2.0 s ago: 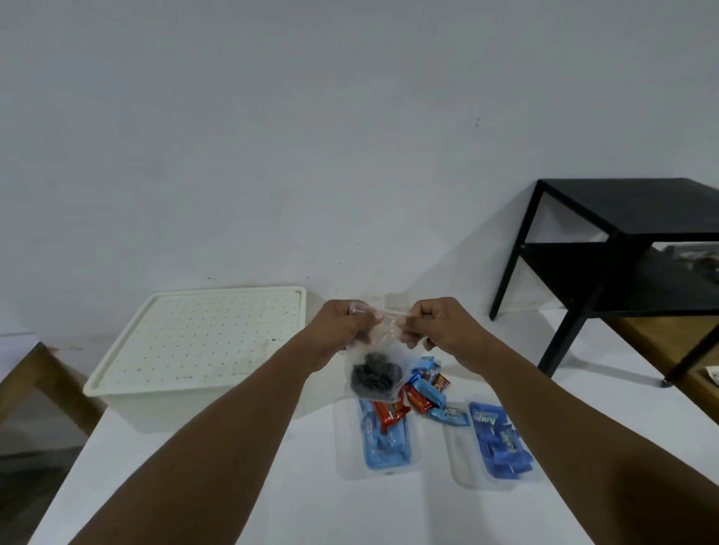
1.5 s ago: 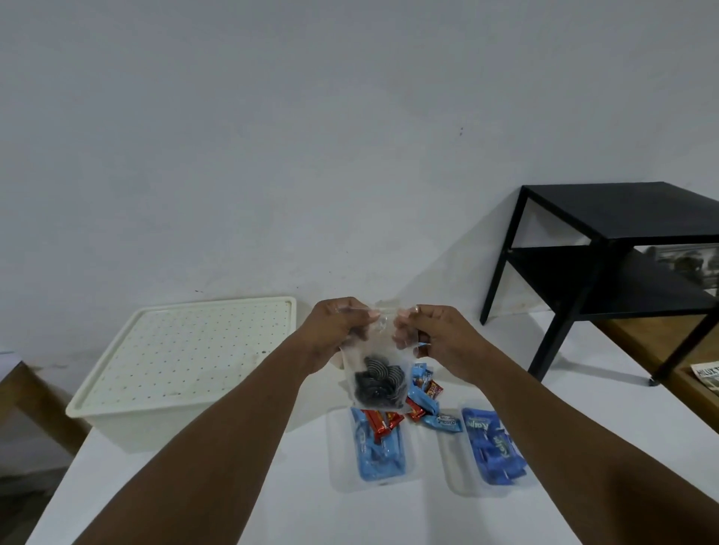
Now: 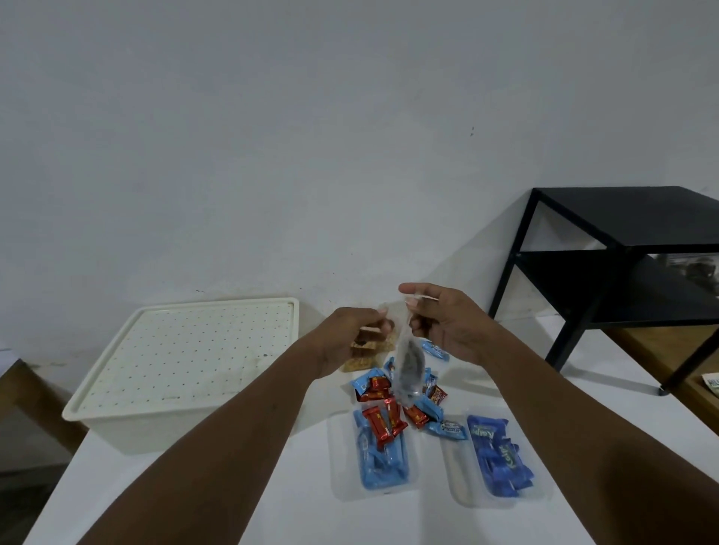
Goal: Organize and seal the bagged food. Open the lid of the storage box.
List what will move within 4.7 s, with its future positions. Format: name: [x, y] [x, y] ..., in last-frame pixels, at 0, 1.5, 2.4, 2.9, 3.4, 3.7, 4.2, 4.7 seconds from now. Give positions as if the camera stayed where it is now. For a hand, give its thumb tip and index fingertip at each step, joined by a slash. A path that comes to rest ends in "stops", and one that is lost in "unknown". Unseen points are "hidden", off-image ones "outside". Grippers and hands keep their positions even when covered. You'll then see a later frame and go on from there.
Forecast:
clear bag of dark snacks: [409, 360] [394, 340] stops
white perforated box lid: [189, 356] [189, 356] [189, 356] [189, 356] [201, 351] [179, 346] outside outside
left hand: [387, 313]/[393, 330] [376, 324]/[378, 315] [234, 373]/[229, 354] [141, 386]/[139, 376] [136, 369]/[119, 356] [97, 375]/[75, 355] outside outside
right hand: [407, 306]/[398, 295] [400, 319]/[399, 316] [269, 364]/[268, 356] [247, 359]/[256, 348] [254, 350]/[271, 334] [241, 353]/[260, 330] outside/[295, 526] outside

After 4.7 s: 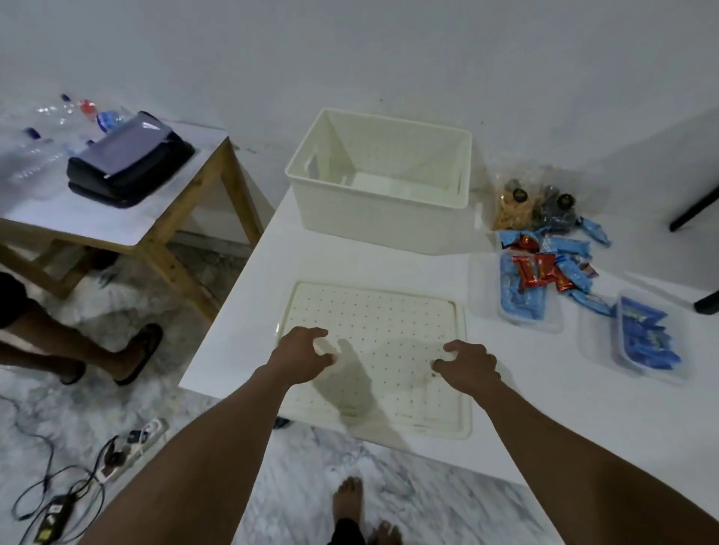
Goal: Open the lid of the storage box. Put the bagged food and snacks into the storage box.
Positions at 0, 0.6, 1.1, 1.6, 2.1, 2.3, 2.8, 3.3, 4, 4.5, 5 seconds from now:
clear bag of dark snacks: [559, 209] [559, 209] [559, 209] [554, 208] [562, 170] [534, 122] [415, 168] [423, 183] stops
clear bag of orange snacks: [515, 206] [515, 206] [515, 206] [518, 205] [526, 168] [493, 112] [381, 168] [395, 171] stops
clear bag of pale pink snacks: hidden hidden hidden hidden hidden [512, 193] [512, 193] [512, 193] [512, 193] [518, 196] [516, 150]
clear bag of yellow snacks: hidden hidden hidden hidden hidden [545, 199] [545, 199] [545, 199] [545, 199] [543, 203] [551, 163]
left hand: [337, 358]/[325, 333] [475, 265]/[464, 247] [521, 228]/[511, 216] [519, 217]/[518, 202] [527, 177]/[534, 156] [488, 124]/[502, 96] [376, 171]/[383, 158] [385, 171]/[392, 162] [524, 173]/[521, 170] [515, 204]/[522, 192] [517, 156]/[523, 145]
right hand: [428, 360]/[441, 348] [551, 276]/[547, 274] [577, 229]/[575, 223] [564, 212]/[560, 199] [579, 177]/[576, 162] [547, 127]/[547, 111] [430, 159]/[423, 155] [437, 162]/[438, 163] [559, 186]/[556, 179] [548, 211]/[548, 199] [566, 165]/[564, 156]

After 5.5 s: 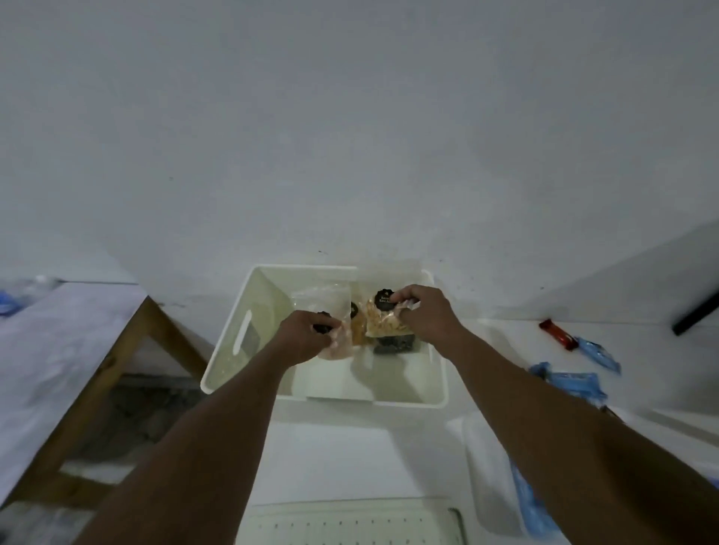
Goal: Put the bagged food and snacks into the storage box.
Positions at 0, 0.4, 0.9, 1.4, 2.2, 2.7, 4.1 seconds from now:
clear bag of pale pink snacks: [330, 331] [345, 340] [353, 351] [353, 351] [353, 351] [353, 351] hidden
clear bag of yellow snacks: [386, 311] [384, 338] [393, 347] stops
clear tub of light blue packets: [528, 494] [528, 494] [528, 494] [528, 494] [603, 438] [717, 518] [299, 315]
clear tub of dark blue packets: [682, 496] [682, 496] [682, 496] [682, 496] [682, 496] [682, 496] [306, 362]
left hand: [328, 341]/[340, 327] [340, 351]/[350, 337] [370, 341]/[375, 330] [535, 412]/[534, 413] [626, 476]/[618, 456] outside [277, 367]/[278, 327]
right hand: [402, 312]/[393, 302] [392, 337]/[388, 333] [416, 325]/[410, 320] [612, 428]/[600, 435] [695, 483]/[681, 468] outside [301, 347]/[316, 321]

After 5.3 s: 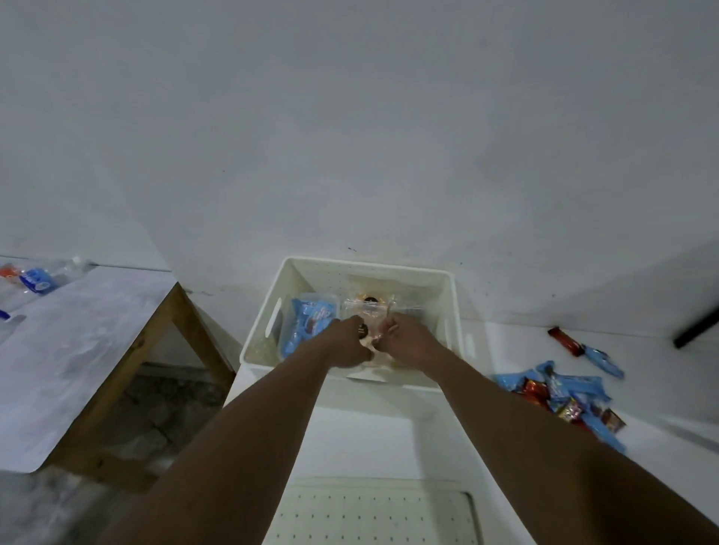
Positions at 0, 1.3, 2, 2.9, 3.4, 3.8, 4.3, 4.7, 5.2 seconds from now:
handful of mostly red snack bars: [528, 388] [521, 397] [521, 399] [376, 372] [384, 379] stops
handful of red and blue snack bars: [595, 427] [581, 429] [592, 423] [413, 356] [415, 367] [416, 377] stops
handful of blue and brown snack bars: [557, 404] [557, 404] [557, 404] [557, 404] [557, 404] [557, 404] [556, 394] [542, 382] [535, 387]
handful of light blue snack bars: [581, 387] [581, 387] [581, 387] [581, 387] [581, 387] [581, 387] [586, 386] [565, 365] [569, 394]
red wrapped snack bar: [565, 342] [565, 342] [565, 342] [565, 342] [565, 342] [565, 342] [565, 342] [560, 340] [579, 378]
left hand: [374, 356]/[362, 329] [555, 444]/[552, 394] [556, 425]/[547, 401] [392, 360]/[389, 342] [473, 338]/[477, 337] [575, 436]/[554, 398] [578, 407]/[564, 370] [558, 387]/[537, 360] [547, 416]/[555, 388]
right hand: [372, 344]/[378, 336] [576, 451]/[568, 410] [610, 427]/[593, 406] [414, 342]/[404, 328] [518, 357]/[517, 346] [604, 483]/[617, 438] [585, 413]/[582, 375] [564, 378]/[555, 353] [584, 413]/[582, 385]

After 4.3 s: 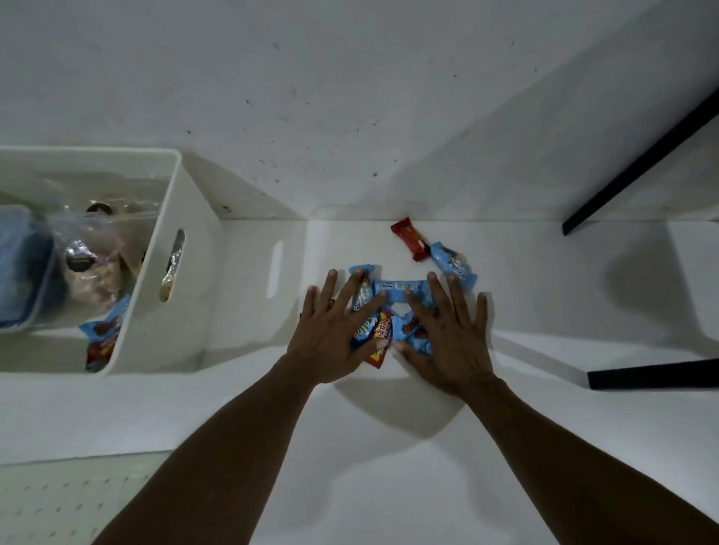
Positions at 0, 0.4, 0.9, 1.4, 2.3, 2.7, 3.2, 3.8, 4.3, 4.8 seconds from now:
handful of blue and brown snack bars: [366, 320] [358, 302] [343, 311] [320, 338] outside outside outside outside outside hidden
handful of light blue snack bars: [409, 306] [392, 278] [391, 315] [383, 323] [155, 277] outside outside stops
red wrapped snack bar: [410, 238] [401, 239] [418, 289] [422, 302] [268, 305] [156, 308] [156, 308] [156, 308] [214, 284] outside
left hand: [383, 339]/[380, 287] [371, 310]/[357, 273] [354, 347]/[367, 312] [345, 371]/[337, 332] [74, 290]/[80, 251] outside [2, 316]/[28, 275] [139, 293]/[161, 268] [153, 283]/[169, 267] [13, 315]/[46, 276]
right hand: [396, 343]/[411, 289] [384, 297]/[390, 258] [407, 338]/[411, 302] [410, 357]/[392, 321] [200, 290]/[169, 252] outside [30, 284]/[26, 274] [214, 302]/[223, 282] [241, 297]/[251, 290] [64, 278]/[55, 251]

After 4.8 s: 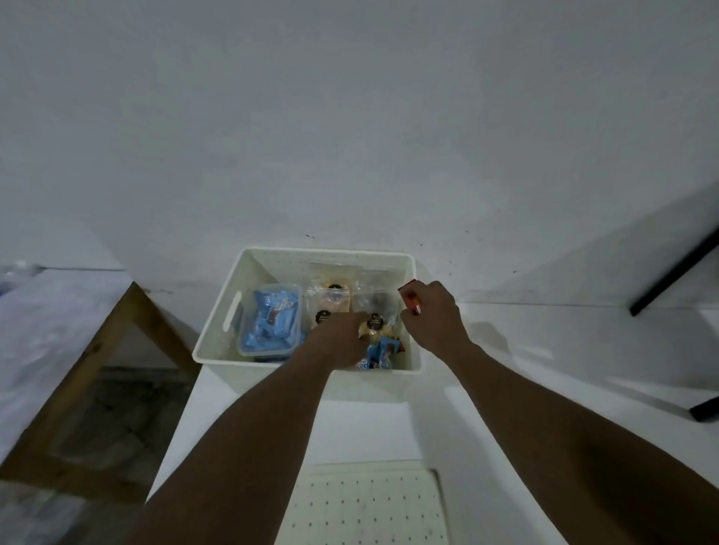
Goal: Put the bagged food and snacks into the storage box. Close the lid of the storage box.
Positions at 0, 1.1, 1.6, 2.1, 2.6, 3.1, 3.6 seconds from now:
white perforated box lid: [362, 508] outside [331, 509] [315, 343] [322, 309] [313, 309] [306, 309]
left hand: [367, 334]/[371, 315] outside outside [229, 379]/[200, 354] [262, 327]/[242, 310] [259, 324]/[238, 304] [286, 358]/[267, 321]
right hand: [410, 311]/[403, 297] outside outside [412, 367]/[423, 346] [407, 321]/[415, 309] [407, 324]/[413, 314] [366, 348]/[384, 323]

